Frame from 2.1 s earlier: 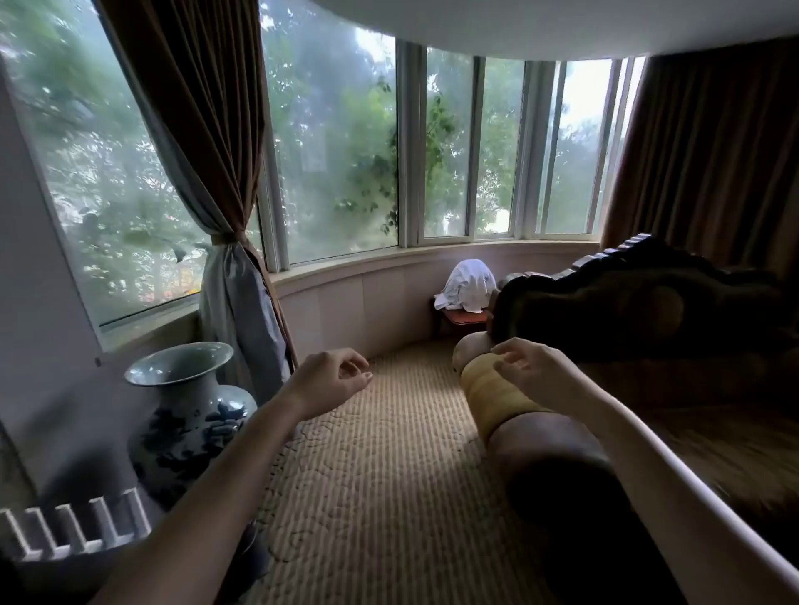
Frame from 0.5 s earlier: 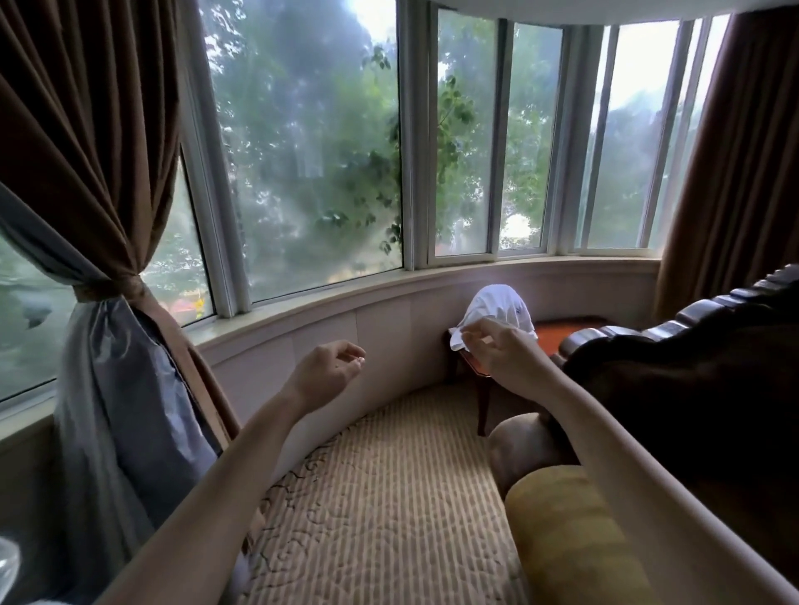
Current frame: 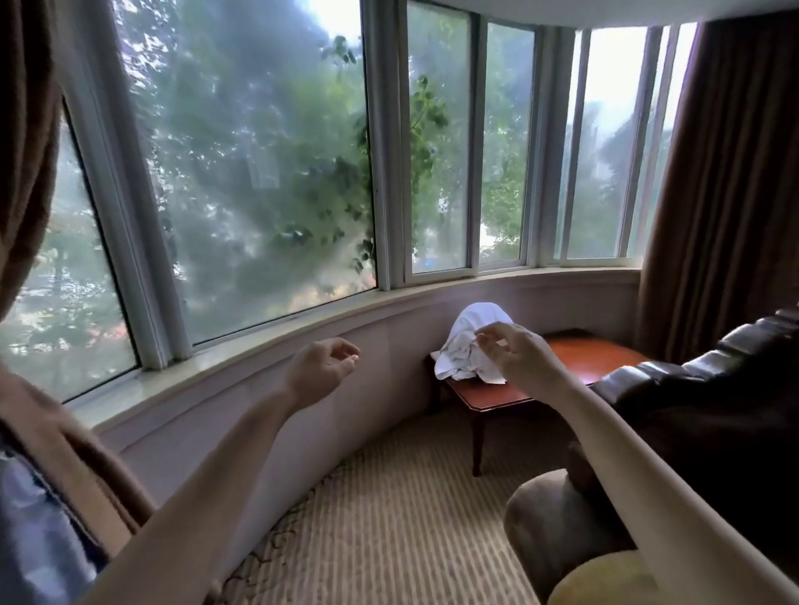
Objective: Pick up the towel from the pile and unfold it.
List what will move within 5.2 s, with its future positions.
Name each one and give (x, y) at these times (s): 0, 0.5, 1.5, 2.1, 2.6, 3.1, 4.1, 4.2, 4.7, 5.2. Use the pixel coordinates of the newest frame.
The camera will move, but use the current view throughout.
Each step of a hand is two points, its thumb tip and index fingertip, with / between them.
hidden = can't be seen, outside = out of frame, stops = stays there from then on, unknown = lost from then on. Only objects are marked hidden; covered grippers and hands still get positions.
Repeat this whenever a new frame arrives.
small bunch of white towels: hidden hidden hidden hidden (486, 322) (486, 322) (482, 318) (482, 320) (495, 316) (523, 292)
left hand: (353, 358)/(356, 356) (368, 318)/(371, 318) (420, 284)/(421, 283) (457, 275)/(457, 275) (487, 274)/(487, 276) (476, 287)/(476, 289) (473, 308)/(453, 318) (472, 308)/(457, 321) (483, 306)/(483, 313) (513, 282)/(516, 287)
right hand: (477, 337)/(471, 337) (450, 304)/(447, 305) (459, 284)/(458, 282) (493, 275)/(493, 274) (521, 269)/(520, 268) (516, 287)/(515, 287) (489, 306)/(495, 301) (488, 308)/(495, 306) (501, 305)/(503, 307) (525, 280)/(527, 283)

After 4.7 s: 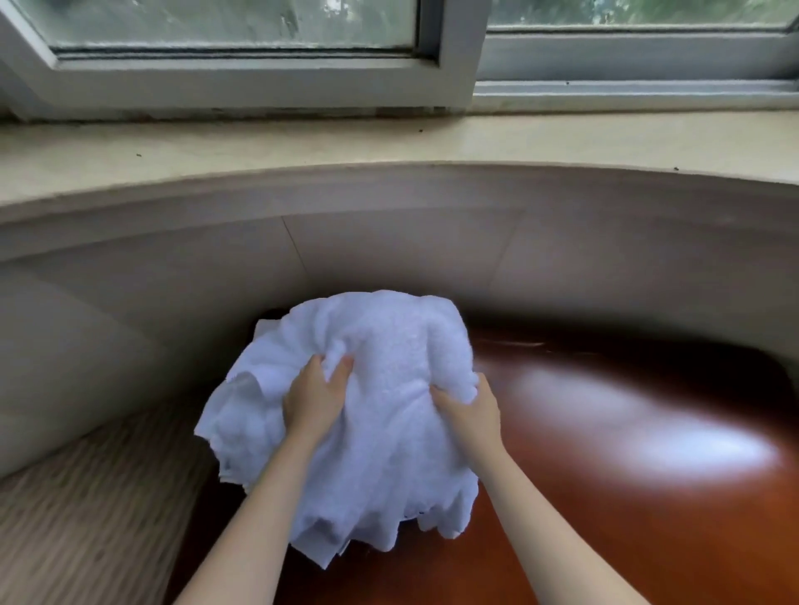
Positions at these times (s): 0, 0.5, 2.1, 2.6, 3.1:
pile of crumpled white towels: (268, 418) (268, 418) (350, 413) (421, 421) (603, 444)
small bunch of white towels: (387, 399) (587, 379) (595, 470) stops
left hand: (346, 349)/(337, 373) (559, 316)/(562, 341) (277, 401)/(262, 404) unknown
right hand: (430, 384)/(439, 389) (652, 337)/(657, 345) (384, 375)/(399, 372) (477, 395)/(484, 376) (690, 423)/(687, 416)

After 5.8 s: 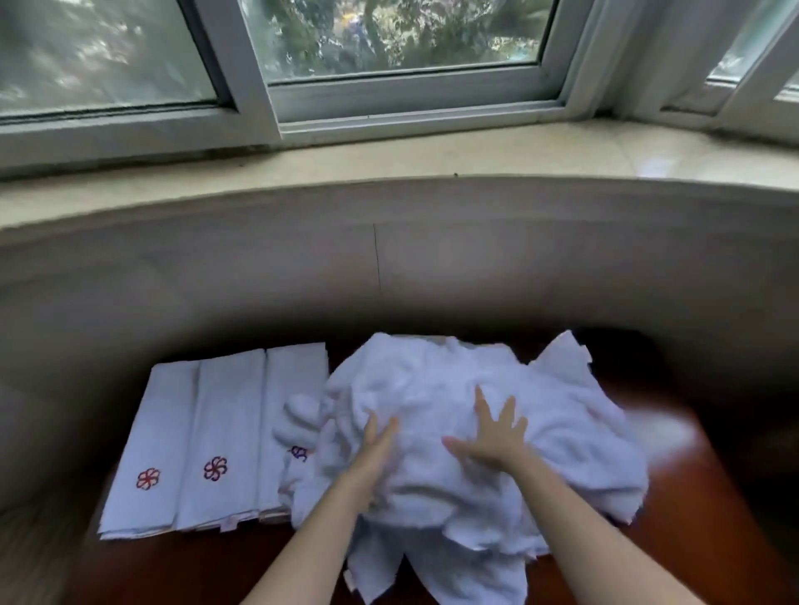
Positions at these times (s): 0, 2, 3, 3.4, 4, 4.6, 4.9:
pile of crumpled white towels: (462, 443) (518, 437) (504, 435) (507, 459) stops
white towel with red flower: hidden hidden hidden hidden hidden (461, 445) (437, 467)
left hand: (397, 414)/(372, 409) (402, 395)/(393, 392) (189, 528)/(199, 529) (71, 490)/(101, 476) (333, 440)/(346, 441) (431, 428)/(414, 439) (403, 448)/(394, 462)
right hand: (445, 427)/(483, 384) (410, 396)/(425, 353) (401, 487)/(404, 474) (320, 498)/(326, 460) (492, 489)/(503, 443) (497, 462)/(505, 432) (470, 462)/(486, 438)

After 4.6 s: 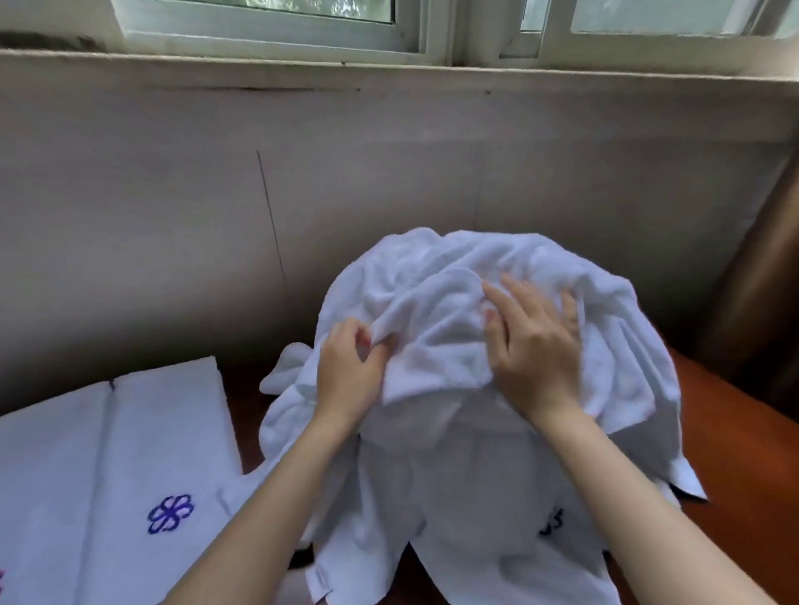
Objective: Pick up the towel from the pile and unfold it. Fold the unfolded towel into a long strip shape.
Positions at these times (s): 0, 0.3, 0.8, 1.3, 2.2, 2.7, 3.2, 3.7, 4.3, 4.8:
white towel with red flower: (437, 343) (416, 372) (461, 529) outside outside outside outside outside outside outside
left hand: (390, 336)/(370, 350) (357, 320)/(347, 340) (445, 541)/(424, 497) (316, 587)/outside outside unknown
right hand: (494, 305)/(487, 285) (460, 309)/(469, 268) (527, 436)/(501, 412) outside outside/(469, 588) outside (275, 454)/(233, 430) outside outside outside

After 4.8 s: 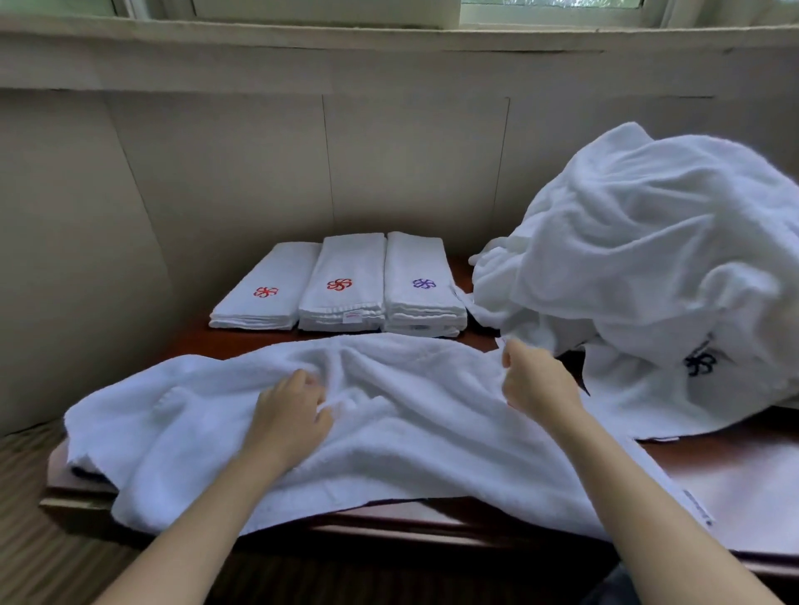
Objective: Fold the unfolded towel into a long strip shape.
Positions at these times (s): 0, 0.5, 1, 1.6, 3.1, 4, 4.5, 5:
white towel with red flower: (381, 424) (379, 428) (345, 407) (317, 302) (376, 414) (393, 388) (396, 391) (379, 419)
left hand: (327, 397)/(319, 398) (324, 517)/(312, 491) (140, 533)/(165, 502) outside (314, 349)/(307, 337) (385, 461)/(384, 414) (359, 441)/(356, 435) (327, 497)/(318, 443)
right hand: (526, 376)/(516, 363) (448, 506)/(455, 483) (555, 354)/(542, 343) (691, 114)/(682, 103) (435, 362)/(456, 340) (477, 484)/(473, 442) (490, 442)/(510, 450) (403, 390)/(418, 394)

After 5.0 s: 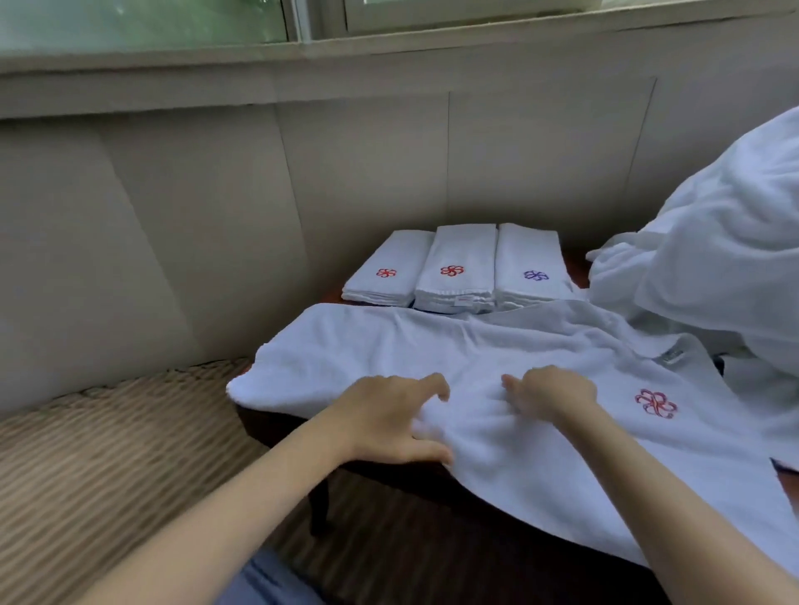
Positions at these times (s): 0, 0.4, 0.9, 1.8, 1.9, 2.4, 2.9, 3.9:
white towel with red flower: (487, 393) (489, 395) (485, 387) (488, 420) (488, 414) (476, 418) (464, 416) (464, 406)
left hand: (444, 443)/(437, 400) (280, 394)/(292, 376) (217, 309)/(232, 301) (407, 338)/(403, 345) (408, 337)/(400, 352) (372, 329)/(373, 302) (348, 339)/(338, 331) (312, 353)/(300, 340)
right hand: (510, 372)/(523, 379) (514, 370)/(537, 391) (523, 365)/(550, 352) (577, 407)/(591, 386) (588, 411)/(600, 399) (642, 346)/(632, 332) (611, 336)/(617, 336) (682, 398)/(678, 400)

